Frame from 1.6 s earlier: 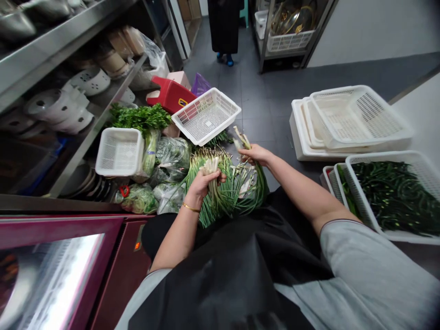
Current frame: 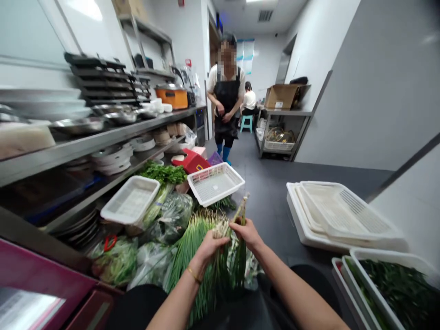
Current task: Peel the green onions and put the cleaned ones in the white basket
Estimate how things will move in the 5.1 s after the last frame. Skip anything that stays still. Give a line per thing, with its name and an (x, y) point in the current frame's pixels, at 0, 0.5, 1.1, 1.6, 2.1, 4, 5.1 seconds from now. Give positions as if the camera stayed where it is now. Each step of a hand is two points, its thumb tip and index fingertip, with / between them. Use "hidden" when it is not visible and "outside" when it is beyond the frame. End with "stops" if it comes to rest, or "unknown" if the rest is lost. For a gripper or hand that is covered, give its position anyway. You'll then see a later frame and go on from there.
bunch of peeled green onions: (221, 249) (220, 263) (215, 264) (216, 251) (217, 258) (177, 248) (131, 251)
small bunch of unpeeled green onions: (239, 237) (241, 241) (268, 223) (239, 232) (248, 230) (220, 232) hidden
left hand: (231, 241)/(228, 238) (233, 248)/(229, 247) (223, 253)/(221, 251) (227, 241)/(225, 233) (227, 242)/(225, 239) (185, 238)/(191, 236) (137, 244)/(140, 245)
right hand: (228, 223)/(233, 226) (229, 234)/(235, 240) (269, 197)/(270, 204) (226, 229)/(226, 228) (235, 216)/(240, 220) (209, 232)/(208, 227) (116, 253)/(125, 251)

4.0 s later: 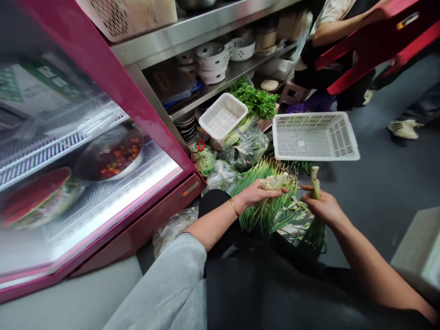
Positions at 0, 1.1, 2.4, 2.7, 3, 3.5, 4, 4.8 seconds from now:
bunch of peeled green onions: (269, 196) (223, 167) hidden hidden (265, 184) (285, 208) (328, 229) (303, 219)
small bunch of unpeeled green onions: (317, 207) hidden hidden hidden hidden (365, 220) (382, 228) (352, 225)
clear plastic bag of green vegetables: (204, 160) (204, 162) (316, 87) (303, 111) stops
left hand: (287, 196)/(288, 194) (230, 165)/(230, 166) unknown
right hand: (301, 198)/(300, 191) (207, 158)/(212, 160) (312, 82)/(308, 86) (272, 160)/(271, 165) (271, 194)/(267, 185) (372, 196)/(351, 189) (395, 211)/(391, 194) (338, 217)/(327, 205)

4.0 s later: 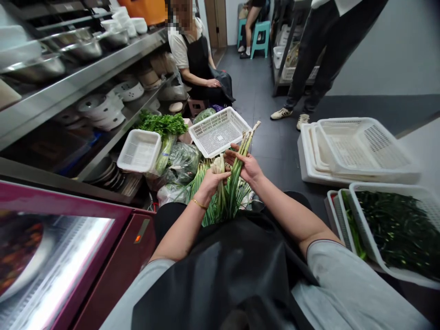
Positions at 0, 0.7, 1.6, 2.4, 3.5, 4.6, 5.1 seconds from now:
bunch of peeled green onions: (220, 183) (207, 188) (207, 192) (202, 193) (211, 186) (206, 187) (208, 189)
small bunch of unpeeled green onions: (238, 165) (224, 173) (265, 164) (278, 156) (224, 168) (228, 172) (228, 171)
left hand: (232, 173)/(228, 169) (216, 175)/(216, 172) (215, 181)/(210, 180) (211, 185)/(208, 182) (220, 176)/(218, 173) (214, 177)/(212, 175) (216, 180)/(215, 178)
right hand: (235, 154)/(231, 146) (213, 174)/(213, 170) (254, 145)/(255, 152) (276, 133)/(280, 141) (220, 152)/(218, 150) (212, 167)/(218, 171) (217, 168)/(221, 168)

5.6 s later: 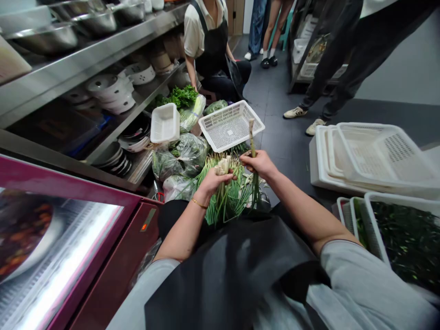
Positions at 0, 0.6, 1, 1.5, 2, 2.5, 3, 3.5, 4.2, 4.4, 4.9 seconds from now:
bunch of peeled green onions: (223, 185) (225, 189) (221, 185) (211, 182) (222, 182) (218, 182) (223, 183) (220, 183) (216, 188) (218, 185) (221, 182)
small bunch of unpeeled green onions: (254, 167) (260, 166) (257, 165) (252, 185) (250, 172) (246, 168) (234, 172) (231, 169) hidden hidden hidden
left hand: (236, 177)/(233, 173) (236, 181)/(232, 177) (230, 175)/(230, 170) (213, 159)/(210, 162) (232, 171)/(230, 167) (224, 169)/(222, 168) (234, 175)/(232, 166) (229, 175)/(227, 168) (225, 180)/(222, 176) (226, 177)/(223, 174) (230, 172)/(229, 163)
right hand: (239, 158)/(243, 159) (240, 158)/(242, 159) (238, 158)/(239, 157) (238, 182)/(241, 189) (233, 169)/(233, 172) (238, 148)/(234, 157) (230, 168)/(233, 169) (231, 173)/(235, 178) (301, 118)/(297, 133) (258, 161)/(262, 162) (232, 164)/(229, 158)

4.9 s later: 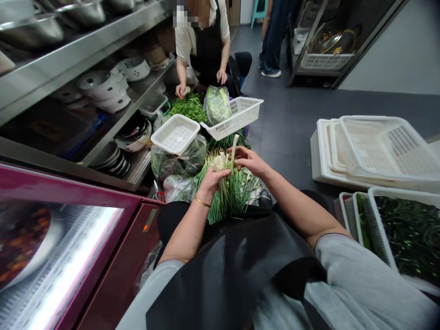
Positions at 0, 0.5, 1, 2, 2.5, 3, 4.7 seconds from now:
bunch of peeled green onions: (222, 181) (231, 181) (233, 181) (220, 184) (264, 177) (300, 156) (279, 121)
large white slotted basket: (233, 117) (233, 117) (233, 117) (233, 117) (233, 117) (233, 117) (237, 108)
left hand: (232, 171)/(230, 161) (235, 169)/(232, 165) (236, 171)/(232, 165) (227, 181)/(223, 176) (249, 175)/(245, 170) (261, 136)/(259, 135) (225, 116)/(222, 118)
right hand: (233, 162)/(230, 156) (250, 142)/(253, 149) (233, 175)/(239, 182) (250, 142)/(249, 140) unknown

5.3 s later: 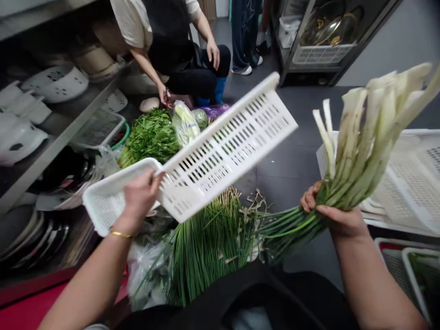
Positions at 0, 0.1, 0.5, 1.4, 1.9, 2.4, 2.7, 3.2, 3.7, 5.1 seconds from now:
bunch of peeled green onions: (329, 204) (344, 192) (292, 88) (233, 160) (236, 163) (232, 164) (215, 174) stops
large white slotted basket: (225, 148) (247, 198) (239, 163) (212, 150) (212, 156) (210, 155) (202, 156) (210, 159) (202, 170) (199, 165)
small white mesh basket: (115, 197) (115, 197) (115, 197) (115, 197) (115, 197) (115, 197) (115, 197) (130, 200) (70, 138) (95, 159)
left hand: (167, 178)/(161, 186) (192, 197)/(185, 204) (192, 162)/(187, 162) (188, 175)/(190, 177) (184, 178)/(187, 180) (185, 175)/(187, 178) (180, 168)/(183, 169) (143, 236)/(152, 215) (78, 179)/(79, 172) (170, 236)/(166, 230)
right hand: (318, 208)/(310, 195) (315, 196)/(318, 187) (282, 104)/(289, 97) (217, 173)/(215, 159) (222, 175)/(218, 157) (217, 171)/(219, 165) (200, 183)/(199, 168) (206, 185)/(203, 183) (207, 197)/(202, 195) unknown

